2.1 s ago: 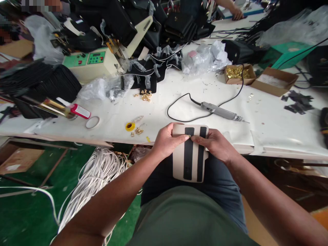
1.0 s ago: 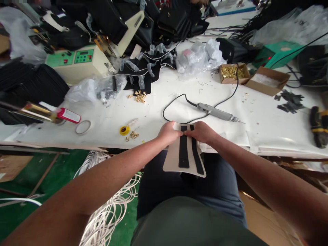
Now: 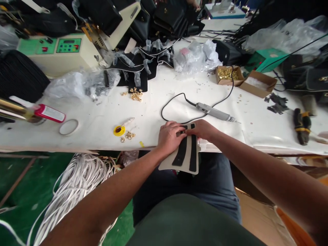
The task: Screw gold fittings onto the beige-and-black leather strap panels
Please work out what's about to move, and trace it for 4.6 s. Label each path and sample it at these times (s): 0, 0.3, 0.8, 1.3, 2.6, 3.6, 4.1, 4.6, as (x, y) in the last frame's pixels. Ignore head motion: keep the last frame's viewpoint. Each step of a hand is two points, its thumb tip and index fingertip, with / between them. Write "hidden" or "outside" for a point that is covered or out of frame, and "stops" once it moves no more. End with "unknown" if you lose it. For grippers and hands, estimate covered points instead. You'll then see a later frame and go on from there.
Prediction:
beige-and-black leather strap panel: (182, 150) (182, 150) (182, 150) (184, 151) (188, 155) (187, 155) (187, 154) (185, 149)
gray corded electric screwdriver: (215, 113) (215, 113) (211, 111) (218, 96) (204, 104) (208, 107) (205, 108) (202, 108)
right hand: (186, 133)/(188, 133) (186, 132)/(186, 129) (215, 118)/(216, 114) (216, 105)/(210, 106) (178, 117)/(182, 116) (182, 117)/(186, 117) unknown

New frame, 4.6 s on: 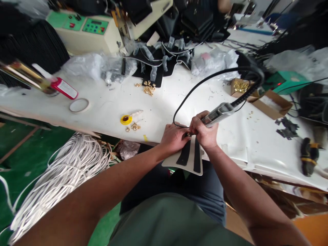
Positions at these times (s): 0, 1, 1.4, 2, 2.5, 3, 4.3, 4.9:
beige-and-black leather strap panel: (187, 152) (187, 151) (184, 178) (149, 196) (136, 174) (134, 180) (179, 205) (187, 206)
gray corded electric screwdriver: (215, 116) (217, 122) stops
gold ring fitting: hidden hidden hidden hidden hidden (136, 129) (175, 190) (180, 193)
right hand: (193, 118)/(197, 124) (204, 154)/(197, 142) (193, 171)/(191, 173) (137, 165)/(141, 159) (138, 130)/(136, 126) (138, 131)/(140, 130) (176, 192)/(172, 189) (184, 194)/(178, 193)

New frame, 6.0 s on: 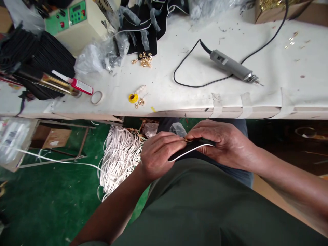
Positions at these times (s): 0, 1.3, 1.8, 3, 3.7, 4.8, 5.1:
beige-and-black leather strap panel: (190, 147) (189, 123) (191, 124) (190, 123) (194, 124) stops
left hand: (188, 148)/(190, 146) (194, 99)/(191, 85) (198, 101)/(199, 97) (196, 99)/(197, 94) (198, 102)/(197, 96) stops
right hand: (193, 146)/(186, 145) (201, 96)/(205, 100) (200, 96)/(202, 98) (295, 60)/(294, 63) (306, 53)/(303, 55) (198, 97)/(201, 99) (198, 96)/(202, 100)

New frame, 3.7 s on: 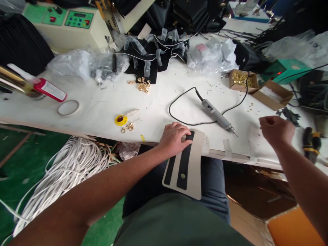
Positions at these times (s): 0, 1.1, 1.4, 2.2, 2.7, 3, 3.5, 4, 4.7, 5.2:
gray corded electric screwdriver: (217, 115) (217, 115) (217, 115) (217, 115) (215, 114) (216, 110) (237, 107) (223, 113) (215, 116) (215, 118)
right hand: (261, 122)/(260, 122) (191, 137)/(193, 139) (191, 137)/(194, 140) (190, 136)/(193, 138) (210, 121)/(214, 115) (215, 116)/(217, 112) (198, 116)/(201, 112) (194, 121)/(197, 121) (189, 124)/(194, 123) (192, 121)/(198, 126)

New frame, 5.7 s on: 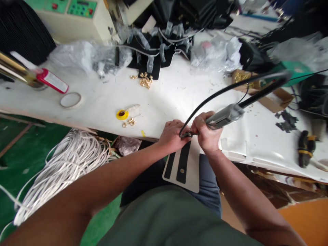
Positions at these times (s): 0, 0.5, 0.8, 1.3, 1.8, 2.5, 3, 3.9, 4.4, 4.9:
beige-and-black leather strap panel: (182, 162) (180, 159) (181, 160) (183, 159) (177, 153) (184, 169) (181, 180) (193, 166) (183, 161) (182, 163)
gray corded electric screwdriver: (213, 109) (209, 100) (241, 95) (224, 123) stops
gold ring fitting: hidden hidden hidden hidden (177, 141) (189, 158) (186, 164) (194, 136) (179, 134) (179, 137)
left hand: (188, 140)/(189, 135) (187, 139)/(189, 134) (187, 139)/(189, 135) (188, 139)/(189, 134) (177, 154)/(173, 138) (180, 158)/(182, 158) (182, 157)/(179, 165) (185, 149)/(188, 147) (184, 161)/(184, 161) (185, 164)/(184, 168)

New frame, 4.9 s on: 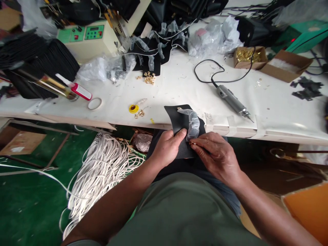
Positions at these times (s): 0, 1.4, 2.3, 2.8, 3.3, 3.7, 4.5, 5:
beige-and-black leather strap panel: (184, 131) outside hidden hidden hidden hidden hidden hidden
gold ring fitting: (179, 109) outside hidden hidden hidden hidden hidden hidden
beige-and-black leather strap panel: hidden hidden (135, 45) (131, 44) (157, 48) (168, 112) (129, 154) (123, 153)
left hand: (187, 131)/(188, 137) (199, 115)/(192, 119) (185, 116)/(181, 121) unknown
right hand: (195, 147)/(189, 144) outside (155, 69)/(158, 66) (143, 54)/(138, 51) (169, 58)/(170, 63) (183, 122)/(181, 119) (133, 119)/(133, 119) (134, 117)/(138, 117)

